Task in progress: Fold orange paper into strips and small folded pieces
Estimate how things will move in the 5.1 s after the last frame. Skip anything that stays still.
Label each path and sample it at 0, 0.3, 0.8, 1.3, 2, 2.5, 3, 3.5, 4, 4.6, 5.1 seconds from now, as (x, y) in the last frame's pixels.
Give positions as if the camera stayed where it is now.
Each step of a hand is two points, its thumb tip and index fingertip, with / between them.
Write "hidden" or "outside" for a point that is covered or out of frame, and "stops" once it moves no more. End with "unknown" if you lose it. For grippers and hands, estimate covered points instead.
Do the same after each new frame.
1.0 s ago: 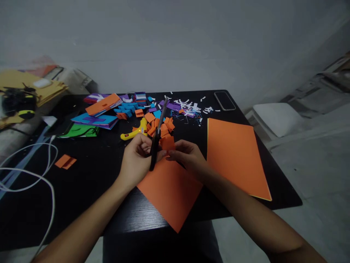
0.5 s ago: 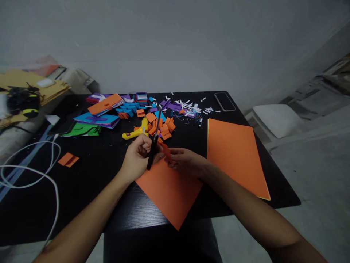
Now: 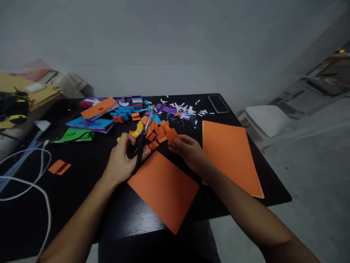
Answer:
black-handled scissors: (145, 131) (152, 145) (155, 148) stops
left hand: (148, 150)/(135, 146) (144, 157)/(139, 148) (142, 159)/(142, 150) (142, 160)/(143, 150) (145, 159)/(143, 151) (147, 160)/(144, 154) (148, 159)/(143, 155) (145, 159)/(143, 153) stops

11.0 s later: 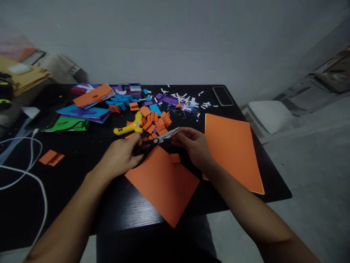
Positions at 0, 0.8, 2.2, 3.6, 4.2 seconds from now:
black-handled scissors: (156, 141) (152, 132) (156, 141) stops
left hand: (141, 153)/(139, 148) (144, 146)/(136, 144) (146, 153)/(140, 148) (144, 154)/(141, 148) (144, 154)/(141, 148)

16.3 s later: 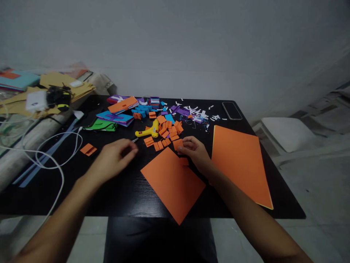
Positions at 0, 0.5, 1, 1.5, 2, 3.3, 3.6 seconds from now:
small folded orange paper: (178, 144) (174, 150) (173, 150) (174, 149) (172, 146) (172, 154) (174, 153)
left hand: (138, 150)/(137, 152) (171, 153)/(176, 144) (175, 157)/(175, 145) (176, 155)/(169, 154) (170, 145)/(170, 147) (175, 155)/(174, 157) (170, 154)/(170, 150)
right hand: (178, 147)/(183, 143) (175, 154)/(176, 148) (175, 152)/(176, 148) (175, 151)/(178, 151) (181, 145)/(182, 148) (176, 156)/(176, 152) (180, 153)/(177, 151)

